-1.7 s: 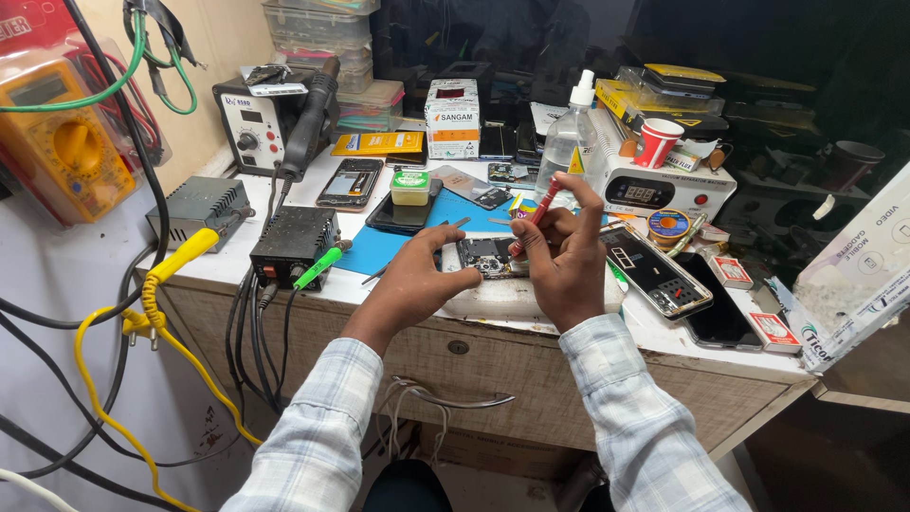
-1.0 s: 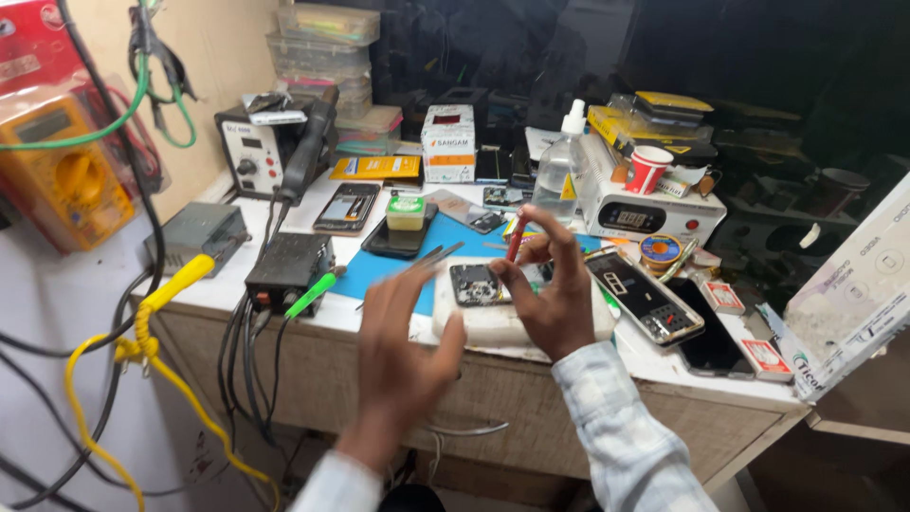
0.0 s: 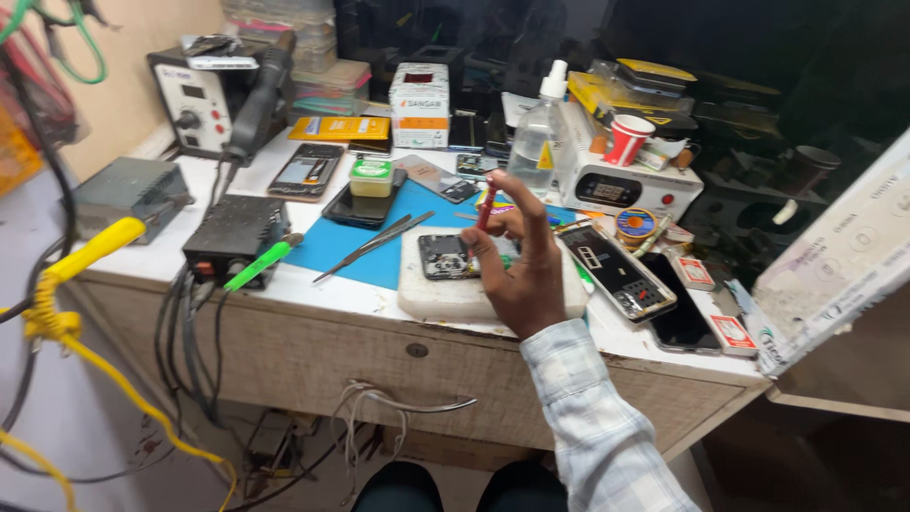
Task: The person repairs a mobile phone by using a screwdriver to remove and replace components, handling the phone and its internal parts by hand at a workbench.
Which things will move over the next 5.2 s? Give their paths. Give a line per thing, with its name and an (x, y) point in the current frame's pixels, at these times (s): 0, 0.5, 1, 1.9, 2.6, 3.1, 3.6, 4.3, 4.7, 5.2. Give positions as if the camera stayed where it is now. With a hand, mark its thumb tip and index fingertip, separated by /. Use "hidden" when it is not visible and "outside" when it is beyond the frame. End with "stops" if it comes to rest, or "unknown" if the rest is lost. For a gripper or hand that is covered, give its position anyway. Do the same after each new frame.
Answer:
red precision screwdriver: (485, 210) (626, 156) (600, 240) (599, 236) (563, 191) (513, 204) (477, 211) (474, 216) (477, 216) (474, 187)
opened phone with exposed circuit board: (466, 257) (466, 257) (487, 258) (488, 259) (486, 256) (485, 253) (474, 253) stops
left hand: (467, 463)/(435, 427) (482, 312)/(445, 269) (467, 251)/(429, 233) (449, 229)/(420, 234) (454, 276)/(434, 237) (453, 284)/(445, 223) (456, 282)/(440, 226) (455, 283)/(441, 233) stops
right hand: (462, 234)/(503, 175) (601, 168)/(608, 131) (594, 276)/(591, 238) (593, 254)/(599, 247) (554, 201)/(559, 206) (492, 216)/(498, 209) (468, 227)/(470, 213) (467, 231)/(467, 219) (468, 233)/(468, 223) (477, 206)/(469, 196)

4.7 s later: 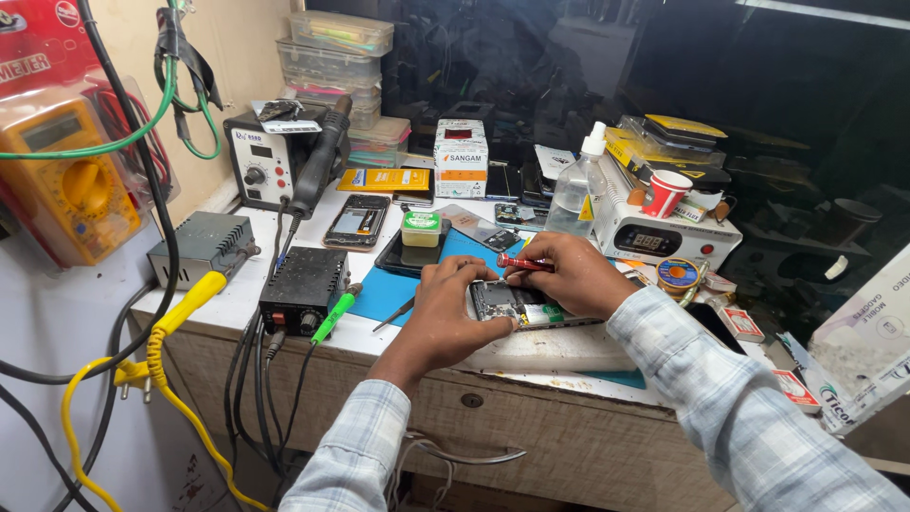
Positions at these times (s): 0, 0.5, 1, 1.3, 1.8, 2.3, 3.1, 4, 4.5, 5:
red precision screwdriver: (525, 265) (523, 236) (550, 236) (555, 237) (545, 237) (521, 231) (521, 231) (519, 233) (522, 236) (608, 222)
right hand: (515, 280)/(514, 270) (525, 255)/(517, 245) (535, 236)/(577, 205) (535, 237)/(578, 208) (529, 238)/(568, 206) (503, 257)/(536, 190) (503, 266)/(535, 193) (505, 262)/(534, 194) (505, 263)/(540, 194) (584, 242)/(649, 187)

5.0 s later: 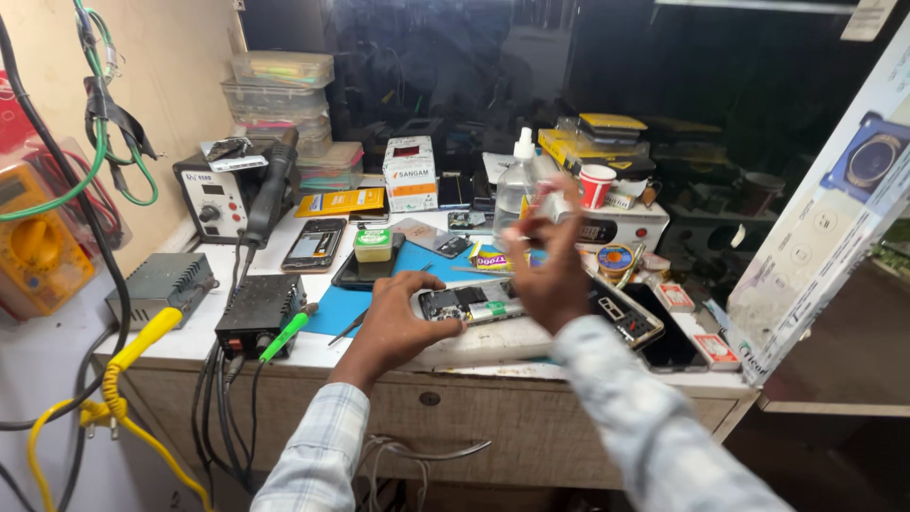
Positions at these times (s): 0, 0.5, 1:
red precision screwdriver: (529, 216) (649, 281) (654, 288)
right hand: (512, 236)/(558, 181) (626, 306)/(651, 309) (619, 343)/(670, 313)

